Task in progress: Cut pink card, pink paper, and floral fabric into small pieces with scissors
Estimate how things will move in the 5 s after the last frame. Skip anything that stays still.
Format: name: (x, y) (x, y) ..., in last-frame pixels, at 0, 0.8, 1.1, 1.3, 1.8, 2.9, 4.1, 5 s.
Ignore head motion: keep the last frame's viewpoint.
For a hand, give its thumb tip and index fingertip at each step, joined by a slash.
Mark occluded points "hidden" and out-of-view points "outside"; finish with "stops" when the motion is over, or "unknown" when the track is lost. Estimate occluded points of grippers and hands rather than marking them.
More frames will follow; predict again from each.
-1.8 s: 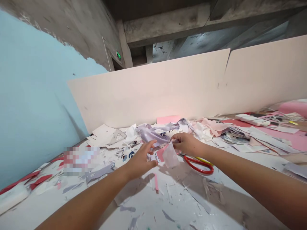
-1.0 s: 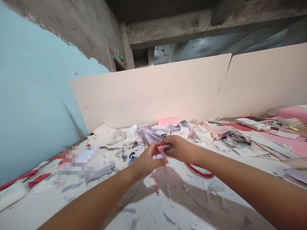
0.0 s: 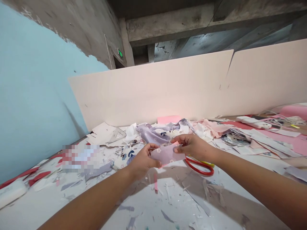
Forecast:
small lavender floral fabric piece: (166, 154) (168, 159) (167, 160) (169, 160) (165, 151) (160, 147) (167, 157) (167, 158)
small pink card piece: (172, 145) (169, 151) (168, 153) (168, 155) hidden hidden hidden hidden
red and yellow scissors: (193, 162) (193, 162) (193, 162) (193, 162) (193, 162) hidden (195, 148) (196, 151)
left hand: (163, 165)/(158, 149) (161, 157)/(158, 157) (163, 159)/(160, 156) (162, 157)/(158, 158) (157, 152)/(154, 153) (152, 148)/(149, 150) (156, 154)/(155, 155) (157, 155)/(156, 156)
right hand: (175, 150)/(173, 146) (175, 152)/(180, 155) (175, 154)/(180, 156) (175, 152)/(180, 156) (186, 151)/(191, 154) unknown

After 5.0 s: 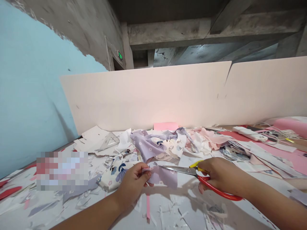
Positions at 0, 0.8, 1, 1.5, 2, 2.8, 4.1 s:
small lavender floral fabric piece: (163, 176) (152, 183) (153, 188) (151, 186) (155, 184) (157, 158) (155, 158)
small pink card piece: hidden (163, 175) (163, 185) (153, 187) stops
red and yellow scissors: (198, 173) (194, 173) (195, 172) (193, 175) (193, 177) (188, 180) (185, 182)
left hand: (151, 172)/(150, 173) (148, 171)/(148, 175) (147, 174)/(147, 179) (148, 172)/(150, 178) (149, 169)/(147, 171) (151, 142)/(146, 144) (150, 142)/(146, 145)
right hand: (201, 184)/(209, 183) (193, 189)/(196, 177) (194, 188)/(199, 179) (193, 190)/(200, 183) (191, 188)/(200, 186) (185, 183)/(180, 187) (185, 185)/(184, 196)

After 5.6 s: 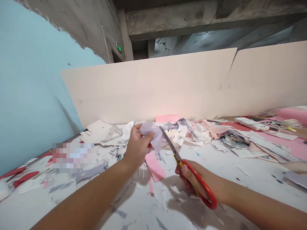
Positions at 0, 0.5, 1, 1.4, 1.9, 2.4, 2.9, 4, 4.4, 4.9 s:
small lavender floral fabric piece: (153, 135) (156, 136) (157, 136) (158, 136) (157, 137) (155, 132) (158, 137) (174, 158) (168, 161) (182, 154)
red and yellow scissors: (181, 164) (182, 164) (183, 164) (183, 163) (182, 163) (181, 164) (184, 162) (195, 144) (190, 151) (199, 142)
left hand: (153, 131)/(145, 127) (153, 128)/(148, 122) (156, 129)/(149, 124) (157, 129)/(149, 123) (156, 128)/(149, 124) (157, 128)/(150, 124) (160, 129)/(151, 125) (160, 151)/(159, 150) (153, 140)/(154, 144) (168, 157)/(183, 184)
right hand: (181, 165)/(182, 178) (186, 170)/(177, 174) (186, 167)/(178, 176) (184, 164)/(180, 177) (181, 163)/(181, 177) (182, 168)/(180, 180) (187, 167)/(183, 179) (186, 156)/(188, 153) (180, 166)/(182, 161) (182, 150)/(187, 151)

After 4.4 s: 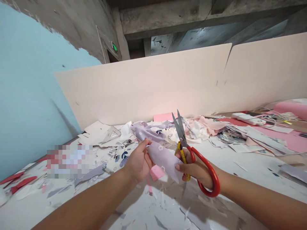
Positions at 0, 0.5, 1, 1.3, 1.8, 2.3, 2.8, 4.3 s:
small lavender floral fabric piece: (165, 160) (178, 152) (173, 152) (167, 156) (156, 139) stops
red and yellow scissors: (187, 149) (195, 140) (194, 146) (186, 151) (178, 157) (172, 162) (172, 163) (171, 166)
left hand: (149, 139)/(151, 144) (165, 156)/(180, 182) (167, 145)/(170, 145) (164, 142)/(163, 141) (151, 124)/(151, 128) (149, 124)/(148, 128) (150, 126)/(149, 128) (150, 127)/(149, 127)
right hand: (177, 164)/(179, 160) (178, 149)/(183, 149) (178, 157)/(180, 160) (172, 163)/(175, 163) (174, 158)/(175, 170) (173, 162)/(166, 178) (171, 162)/(165, 179) (170, 165)/(168, 184)

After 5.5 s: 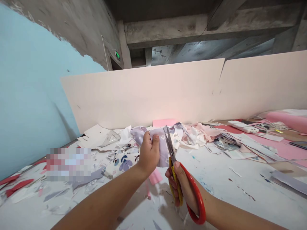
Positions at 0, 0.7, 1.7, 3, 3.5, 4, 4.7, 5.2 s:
small lavender floral fabric piece: (161, 147) (155, 142) (163, 149) (161, 147) (162, 149) (164, 151) stops
red and yellow scissors: (175, 164) (171, 168) (176, 164) (175, 164) (175, 166) (177, 163) (178, 162) (181, 159)
left hand: (156, 134)/(157, 137) (151, 129)/(150, 133) (158, 135)/(158, 138) (156, 133)/(155, 137) (158, 134)/(158, 138) (161, 136)/(161, 140) stops
right hand: (174, 163)/(167, 178) (171, 167)/(166, 184) (174, 161)/(169, 179) (171, 162)/(170, 183) (175, 167)/(170, 182) (176, 161)/(177, 179) (176, 160)/(174, 179) (175, 158)/(175, 174)

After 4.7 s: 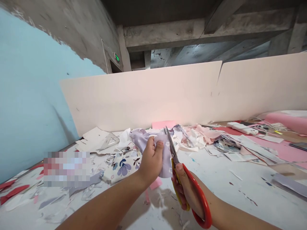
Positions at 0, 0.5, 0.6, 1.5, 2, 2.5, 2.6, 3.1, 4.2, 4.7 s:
small lavender floral fabric piece: (164, 156) (164, 155) (164, 153) (163, 176) (157, 182) (154, 182) stops
red and yellow scissors: (177, 166) (180, 163) (182, 159) (180, 158) (185, 166) (191, 170) stops
large lavender floral fabric: (139, 138) (139, 138) (139, 138) (139, 138) (139, 138) (139, 138) (139, 138) (152, 125) (156, 127) hidden
white fabric with blue flowers: (123, 167) (123, 167) (123, 167) (123, 167) (123, 167) (123, 167) (123, 167) (138, 153) (138, 148) (138, 151)
pale pinkish-white fabric scrap: hidden hidden hidden hidden hidden hidden hidden (162, 142) (153, 139) (162, 138)
left hand: (161, 141)/(161, 143) (159, 140)/(160, 144) (160, 140)/(161, 143) (146, 175)/(149, 167) (141, 179)/(143, 175) (142, 170)/(143, 168) (144, 166)/(147, 164) (148, 140)/(152, 132) (146, 134)/(148, 134) (146, 135)/(147, 135)
right hand: (176, 164)/(174, 184) (174, 162)/(175, 178) (174, 160)/(175, 171) (176, 171)/(177, 166) (191, 172)/(194, 170) (187, 158)/(181, 149) (178, 154)/(169, 140) (164, 132)/(165, 131) (153, 144)/(158, 142) (171, 119)/(176, 119)

